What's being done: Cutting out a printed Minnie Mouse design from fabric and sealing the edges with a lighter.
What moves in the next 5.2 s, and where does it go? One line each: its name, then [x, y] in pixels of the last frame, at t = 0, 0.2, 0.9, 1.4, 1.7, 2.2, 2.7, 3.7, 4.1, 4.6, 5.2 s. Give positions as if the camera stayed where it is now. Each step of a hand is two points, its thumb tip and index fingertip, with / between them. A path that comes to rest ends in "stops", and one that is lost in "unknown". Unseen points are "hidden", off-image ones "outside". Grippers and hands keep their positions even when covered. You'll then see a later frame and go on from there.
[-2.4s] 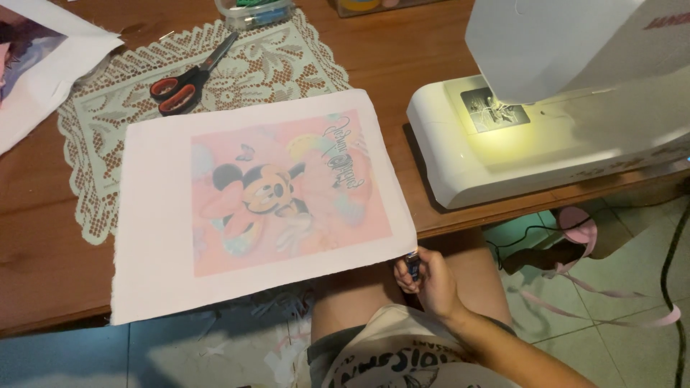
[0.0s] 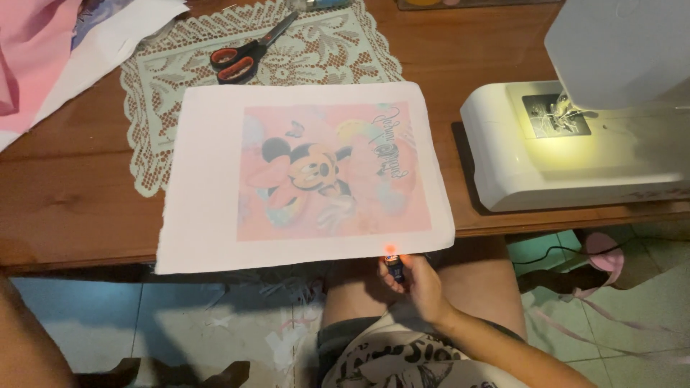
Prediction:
small dark lighter: [395, 267] [393, 267] [375, 267] [365, 268] [359, 268] [348, 268] [341, 267] [322, 269] [308, 269] [294, 270] [281, 269]
right hand: [404, 255]/[383, 271] [401, 254]/[381, 272] [383, 251]/[362, 273] [373, 254]/[353, 270] [367, 252]/[345, 270] [355, 252]/[334, 270] [346, 253]/[327, 271] [326, 254]/[307, 271] [312, 254]/[294, 267] [297, 254]/[279, 273] [285, 256]/[267, 270]

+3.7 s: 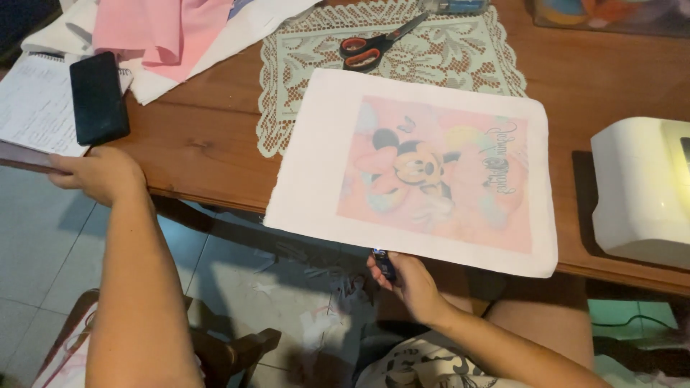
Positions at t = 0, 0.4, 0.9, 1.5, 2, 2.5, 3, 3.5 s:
small dark lighter: [385, 265] [371, 262] [359, 258] [346, 255] [335, 252] [323, 250] [311, 248] [300, 246]
left hand: [84, 159]/[49, 157] [89, 155]/[50, 154] [92, 155]/[52, 156] [91, 158]/[53, 157] [92, 157]/[53, 157] [95, 158]/[51, 159] [96, 156]/[55, 160] [100, 152]/[59, 158]
right hand: [393, 251]/[369, 263] [379, 249]/[359, 256] [365, 244]/[344, 257] [353, 243]/[333, 251] [342, 238]/[323, 249] [330, 236]/[310, 251] [318, 234]/[298, 250] [303, 235]/[285, 249]

